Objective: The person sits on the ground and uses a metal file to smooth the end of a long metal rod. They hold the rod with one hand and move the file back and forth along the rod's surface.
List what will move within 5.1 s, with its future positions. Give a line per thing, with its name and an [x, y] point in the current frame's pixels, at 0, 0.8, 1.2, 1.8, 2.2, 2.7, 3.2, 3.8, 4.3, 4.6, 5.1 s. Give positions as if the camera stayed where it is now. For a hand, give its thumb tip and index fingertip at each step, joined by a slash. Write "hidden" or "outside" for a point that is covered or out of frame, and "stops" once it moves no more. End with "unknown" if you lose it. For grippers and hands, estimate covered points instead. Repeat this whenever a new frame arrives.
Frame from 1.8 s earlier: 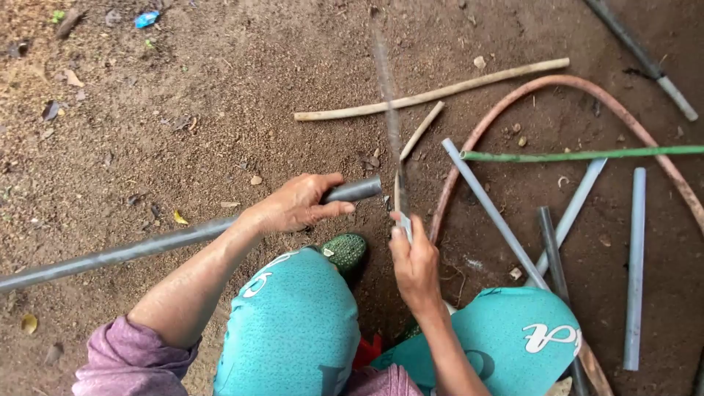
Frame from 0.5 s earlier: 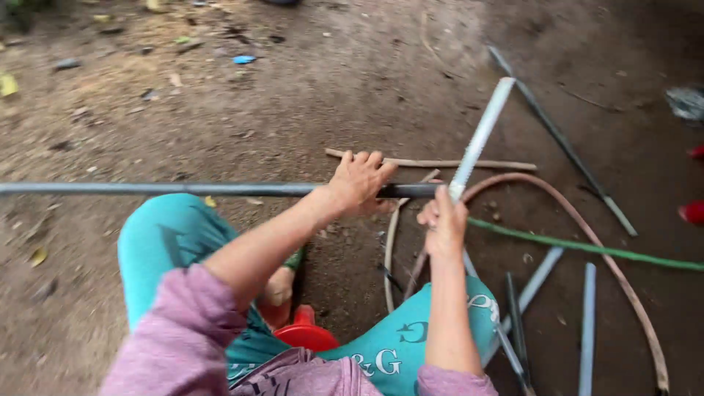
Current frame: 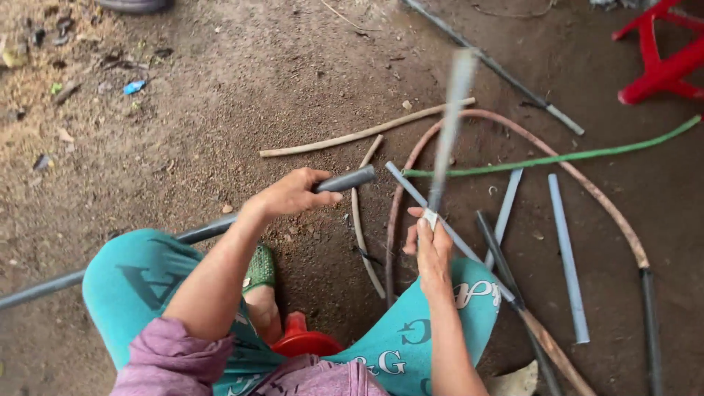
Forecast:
long dark gray pipe: [192, 235] [199, 260] [181, 249] [227, 250] [217, 252] [224, 253] [220, 252] [217, 259] [217, 261] [220, 261] [209, 263]
flat metal file blade: [448, 137] [400, 126] [356, 145] [355, 179] [355, 175] [351, 174] [345, 181] [341, 175] [331, 185] stops
left hand: [338, 193]/[336, 196] [329, 226]/[325, 210] [328, 206]/[319, 197] [340, 224]/[332, 219] [341, 218]/[334, 211] [340, 222]/[334, 217] [334, 221]/[331, 215] [326, 227]/[324, 222] [323, 230]/[323, 227] [328, 233]/[324, 228] [329, 231]/[327, 226]
right hand: [423, 220]/[410, 213] [360, 216]/[360, 222] [370, 214]/[370, 211] [371, 236]/[370, 241] [367, 234]/[369, 236] [369, 231]/[368, 233] [364, 238]/[364, 243] [363, 231]/[359, 235] [351, 239]/[352, 244] [350, 240]/[350, 244] [356, 237]/[352, 243]

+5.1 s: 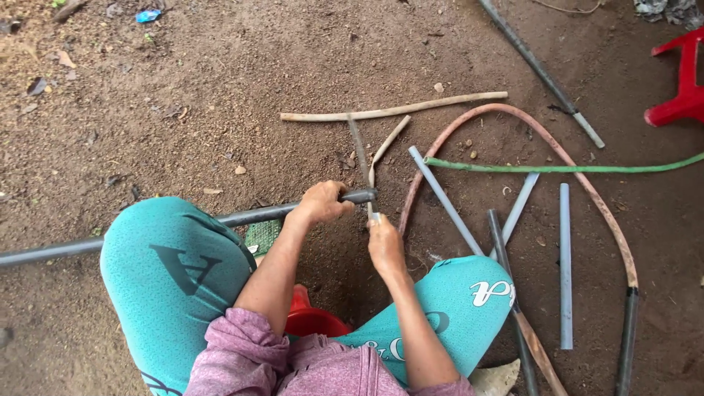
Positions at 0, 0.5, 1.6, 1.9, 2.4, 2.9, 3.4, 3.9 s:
long dark gray pipe: [222, 221] [202, 225] [36, 253] [61, 242] [78, 203] [88, 181] [182, 176] [199, 186]
flat metal file blade: [363, 165] [385, 154] [361, 154] [363, 145] [365, 139] [357, 110] [376, 110] [359, 146]
left hand: [352, 210]/[348, 203] [349, 211]/[347, 199] [299, 187]/[286, 202] [161, 229]/[162, 246] [123, 178]/[129, 190] [202, 178]/[209, 204] [345, 165]/[334, 164] [342, 189]/[335, 180]
right hand: [377, 221]/[370, 226] [368, 195]/[372, 208] [347, 193]/[354, 207] [345, 188]/[353, 201] [360, 193]/[367, 199] [353, 156]/[361, 166] [366, 165]/[367, 165] [368, 210]/[364, 209]

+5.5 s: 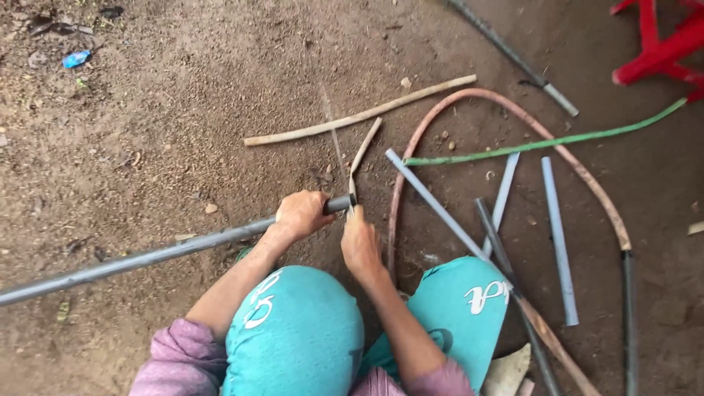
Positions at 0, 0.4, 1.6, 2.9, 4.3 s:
long dark gray pipe: [176, 250] [178, 249] [187, 251] [188, 248] [150, 209]
flat metal file blade: [337, 146] [337, 158] [338, 153] [337, 154] [335, 115]
left hand: [330, 220]/[325, 212] [329, 215]/[323, 205] [333, 217]/[327, 207] [331, 217]/[326, 206] [314, 159]/[310, 158]
right hand: [350, 226]/[351, 222] [352, 231]/[353, 227] [352, 224]/[352, 220] [352, 228]/[355, 221] [354, 194]/[353, 188]

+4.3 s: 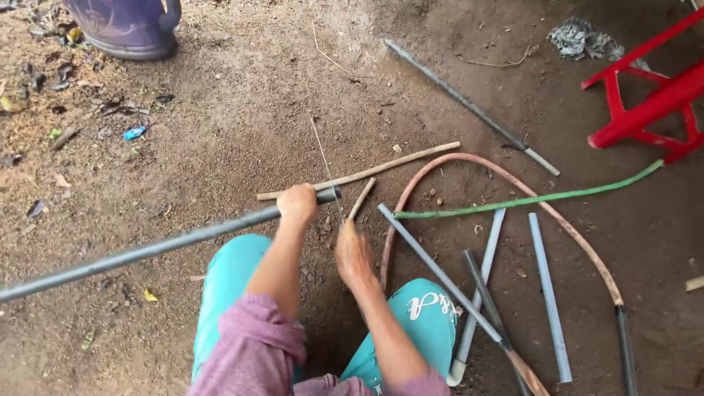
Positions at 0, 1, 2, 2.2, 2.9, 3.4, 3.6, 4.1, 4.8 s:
long dark gray pipe: [171, 243] [221, 266] [209, 269] [192, 263] [185, 270] [199, 277] [191, 274] [202, 276] [202, 273]
flat metal file blade: [328, 172] [338, 198] [330, 198] [324, 211] [326, 218] [333, 202] [333, 223] [337, 200] [335, 208]
left hand: [310, 206]/[308, 205] [320, 247]/[324, 235] [314, 247]/[319, 237] [305, 243]/[310, 230] [308, 246]/[311, 238] [316, 249]/[319, 239] stops
right hand: [341, 237]/[341, 232] [345, 257]/[349, 252] [344, 260]/[347, 253] [341, 268]/[345, 260] [341, 277]/[346, 266] [343, 270]/[346, 257] [346, 285]/[349, 266] [343, 266]/[350, 251] [345, 270]/[348, 259]

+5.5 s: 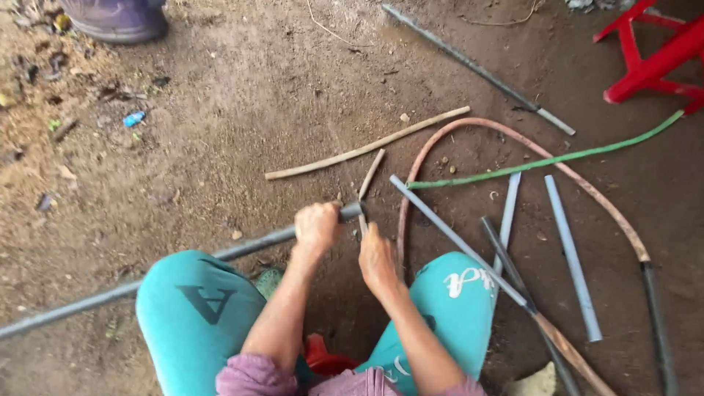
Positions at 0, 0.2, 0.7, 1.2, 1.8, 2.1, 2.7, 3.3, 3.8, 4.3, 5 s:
flat metal file blade: [351, 178] [347, 188] [350, 182] [346, 176] [351, 170] [350, 179] [350, 199] [353, 182] [354, 191] [347, 174] [358, 194]
left hand: [334, 224]/[336, 212] [332, 222]/[335, 208] [332, 223]/[335, 213] [331, 223]/[335, 213] [337, 223]/[338, 215] [337, 227]/[337, 216] [333, 225]/[335, 216] [340, 235]/[336, 227] [341, 234]/[338, 222] stops
right hand: [366, 239]/[370, 225] [366, 249]/[371, 231] [362, 243]/[367, 234] [364, 239]/[364, 234] [362, 234]/[367, 227] [370, 248]/[370, 234] [366, 255]/[371, 245] [369, 243]/[371, 237] [369, 255]/[373, 245] [363, 242]/[367, 232] [378, 256]/[374, 260]

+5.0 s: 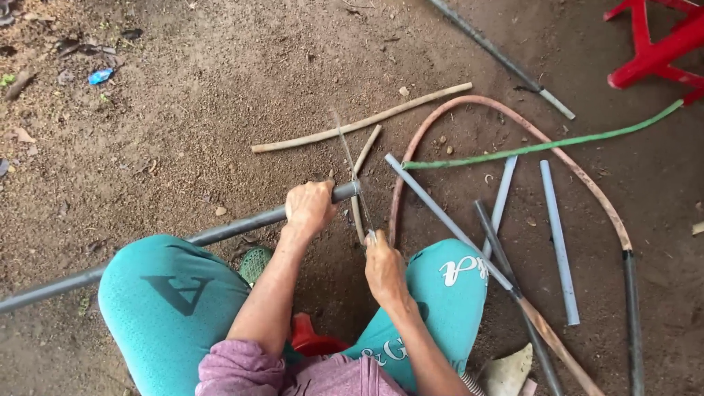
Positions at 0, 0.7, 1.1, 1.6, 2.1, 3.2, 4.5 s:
flat metal file blade: [353, 173] [349, 158] [340, 151] [356, 152] [353, 178] [349, 183] [346, 172]
right hand: [371, 240]/[367, 242] [366, 229]/[362, 228] [362, 221]/[361, 217] [368, 222]/[365, 220] [371, 246]/[368, 247] [366, 251]/[368, 252] [365, 235]/[366, 231]

